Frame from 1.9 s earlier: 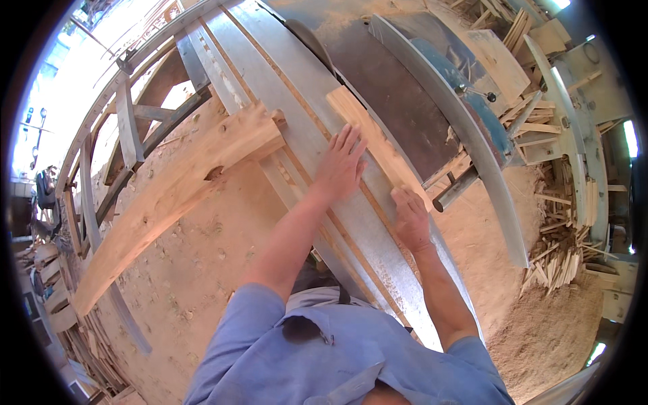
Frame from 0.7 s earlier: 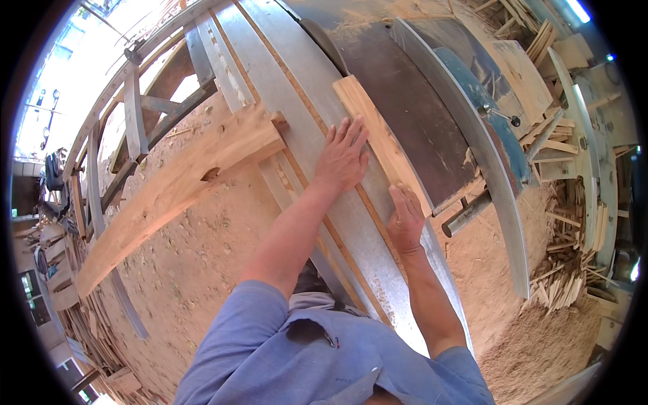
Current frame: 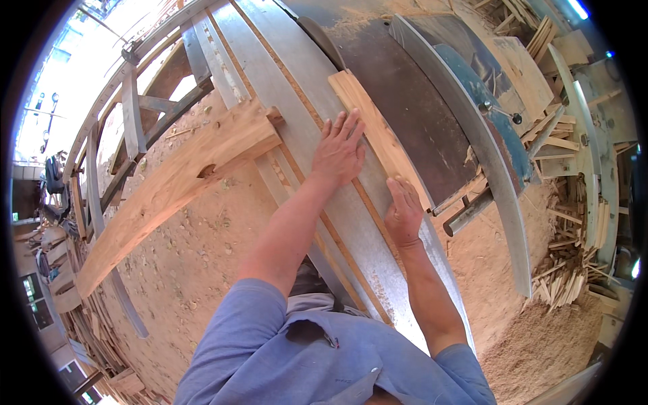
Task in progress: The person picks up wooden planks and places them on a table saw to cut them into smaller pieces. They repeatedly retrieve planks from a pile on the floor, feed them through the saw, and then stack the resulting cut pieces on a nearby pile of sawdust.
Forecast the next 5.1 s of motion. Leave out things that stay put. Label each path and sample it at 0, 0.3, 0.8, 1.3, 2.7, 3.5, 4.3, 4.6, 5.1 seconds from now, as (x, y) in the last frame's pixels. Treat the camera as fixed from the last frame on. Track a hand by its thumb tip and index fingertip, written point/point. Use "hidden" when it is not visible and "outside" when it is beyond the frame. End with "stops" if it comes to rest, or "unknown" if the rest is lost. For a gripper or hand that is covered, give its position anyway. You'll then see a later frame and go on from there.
short narrow wooden board: (381, 135) (378, 133) (375, 130) (373, 125) (368, 118) (368, 120) stops
long metal sliding saw table: (329, 179) (328, 178) (327, 173) (327, 169) (330, 166) (325, 170) (329, 176) stops
right hand: (400, 197)/(391, 180) (397, 193)/(390, 177) (396, 190)/(386, 171) (393, 183)/(385, 167) (385, 170)/(377, 153) stops

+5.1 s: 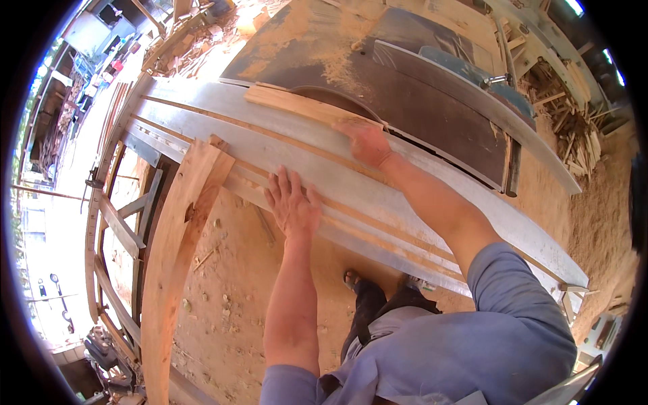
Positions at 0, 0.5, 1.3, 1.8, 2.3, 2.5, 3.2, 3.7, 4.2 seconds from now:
short narrow wooden board: (314, 108) (290, 111) (278, 161) (281, 165) (282, 234) (297, 257) (248, 196) (218, 186) (196, 171)
thin wooden strip: hidden (286, 90) (286, 92) (304, 86) (195, 88) (164, 123) (426, 167) hidden hidden
long wide knotty wooden plank: (172, 248) (172, 248) (172, 248) (172, 248) (172, 248) (172, 248) (172, 248) (172, 248) (133, 207)
long metal sliding saw table: (311, 174) (310, 171) (294, 138) stops
left hand: (310, 188)/(292, 173) (304, 184)/(287, 170) (280, 94)/(286, 83) (247, 83)/(249, 78) (162, 149)/(166, 146) (159, 211)/(164, 203) (206, 260)/(209, 239) (132, 199)/(117, 183) (127, 206)/(137, 190)
right hand: (353, 136)/(335, 126) (315, 150)/(300, 138) (338, 209)/(326, 190) (342, 209)/(333, 188) (313, 297)/(318, 278) (320, 334)/(320, 315) (430, 211)/(428, 181) (214, 209)/(219, 207) (194, 200)/(199, 197)

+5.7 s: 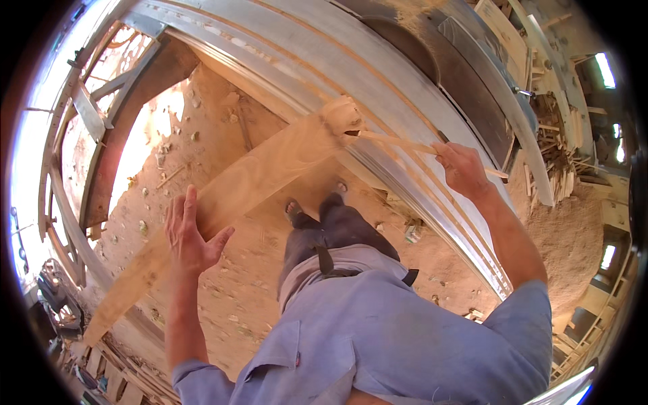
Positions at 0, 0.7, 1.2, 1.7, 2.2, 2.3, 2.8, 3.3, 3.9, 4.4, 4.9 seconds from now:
short narrow wooden board: (430, 151) (418, 155) (416, 155) (417, 154) (424, 158) (433, 160) (479, 148) (420, 156) (416, 150) (416, 156) (415, 156)
long wide knotty wooden plank: (213, 206) (230, 198) (221, 195) (210, 204) (200, 201) (200, 201) (200, 201) (200, 201) (205, 210) (203, 211) (204, 216)
left hand: (224, 229)/(191, 187) (344, 132)/(306, 106) (354, 141)/(310, 104) (338, 129)/(307, 100) (361, 149)/(365, 120) (388, 156)/(398, 138) (438, 191)/(437, 188) (362, 174)/(360, 160) (346, 151)/(302, 105) (343, 143)/(297, 107) (333, 138)/(300, 112)
right hand: (443, 158)/(435, 146) (428, 163)/(414, 142) (426, 163)/(412, 144) (419, 163)/(410, 144) (418, 164)/(414, 155) (420, 165)/(417, 157) (509, 180)/(515, 168) (422, 161)/(425, 159) (425, 158)/(421, 153) (420, 162)/(420, 157) (414, 164)/(411, 147)

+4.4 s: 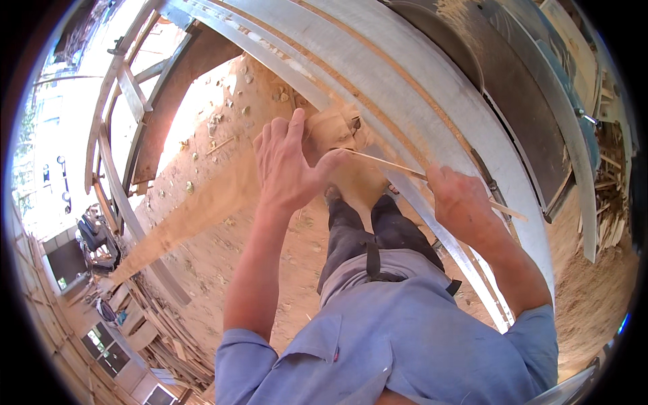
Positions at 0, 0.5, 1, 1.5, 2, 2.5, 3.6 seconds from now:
short narrow wooden board: (435, 180) (430, 182) (437, 177) (408, 188) (412, 170) (412, 165) (431, 180)
left hand: (342, 156)/(298, 112) (330, 151)/(301, 118) (317, 144)/(300, 116) (336, 165)/(308, 116) (323, 145)/(306, 110) (315, 135)/(306, 105) (312, 142)/(302, 110)
right hand: (440, 188)/(439, 183) (427, 191)/(427, 171) (459, 194)/(459, 191) (417, 197)/(413, 198) (421, 173)/(413, 178) (417, 169)/(410, 167) (416, 184)/(407, 166)

